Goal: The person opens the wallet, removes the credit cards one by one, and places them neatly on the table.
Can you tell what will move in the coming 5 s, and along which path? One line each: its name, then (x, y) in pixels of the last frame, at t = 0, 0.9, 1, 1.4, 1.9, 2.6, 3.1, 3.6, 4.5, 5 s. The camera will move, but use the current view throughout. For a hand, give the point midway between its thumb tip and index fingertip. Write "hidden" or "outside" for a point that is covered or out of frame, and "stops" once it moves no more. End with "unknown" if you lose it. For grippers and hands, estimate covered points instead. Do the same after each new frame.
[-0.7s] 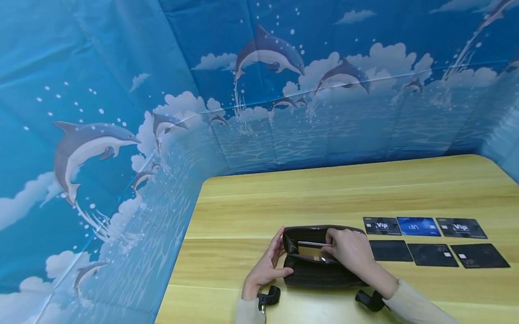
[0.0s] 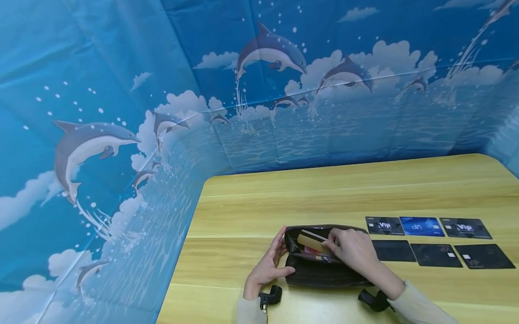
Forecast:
gold card with magnetic stripe: (315, 242) (317, 238) (317, 238) (319, 235) (320, 236) (325, 235) (328, 234) (331, 233) (362, 223) (387, 223)
right hand: (335, 245) (336, 239) (337, 239) (338, 236) (337, 233) (340, 227) (344, 225) (347, 223) (382, 214) (408, 214)

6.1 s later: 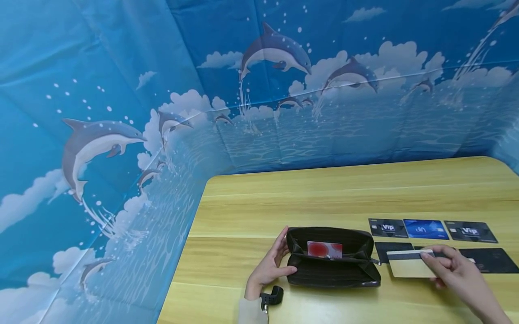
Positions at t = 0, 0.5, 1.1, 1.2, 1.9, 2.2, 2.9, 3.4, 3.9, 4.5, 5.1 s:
gold card with magnetic stripe: (413, 264) (409, 277) (410, 279) stops
right hand: (430, 251) (425, 262) (431, 266) (431, 267) (432, 278) (432, 277) (433, 278) (433, 277) (402, 252) (337, 246) (340, 246)

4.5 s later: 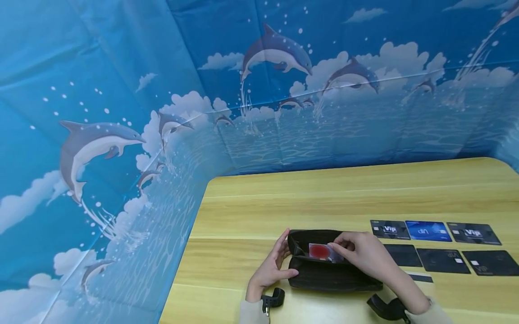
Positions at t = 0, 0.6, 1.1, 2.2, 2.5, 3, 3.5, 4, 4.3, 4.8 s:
pink card with red circles: (327, 253) (327, 253) (327, 253) (327, 253) (327, 256) (328, 254) (326, 250) (325, 247) (324, 245) (328, 242)
right hand: (339, 248) (342, 247) (344, 247) (347, 251) (348, 253) (348, 254) (348, 253) (347, 252) (347, 250) (348, 242)

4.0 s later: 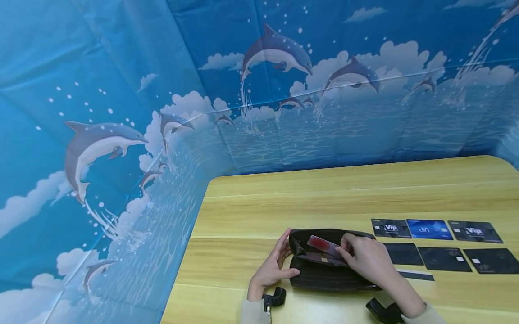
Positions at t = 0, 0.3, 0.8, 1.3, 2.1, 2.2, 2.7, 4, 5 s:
pink card with red circles: (326, 247) (325, 244) (329, 241) (329, 243) (332, 241) (333, 241) (336, 239) (362, 230) (398, 228)
right hand: (348, 251) (348, 249) (349, 241) (348, 240) (349, 234) (349, 234) (353, 232) (382, 223) (422, 220)

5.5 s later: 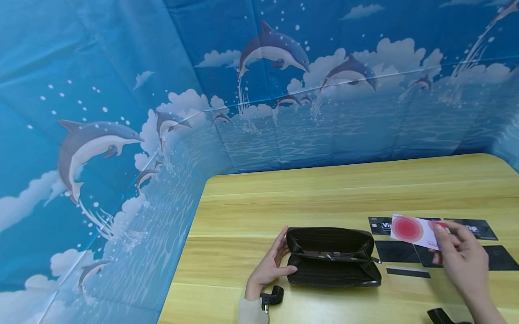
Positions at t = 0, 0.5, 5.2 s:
pink card with red circles: (417, 232) (433, 245) hidden
right hand: (444, 223) (459, 234) unknown

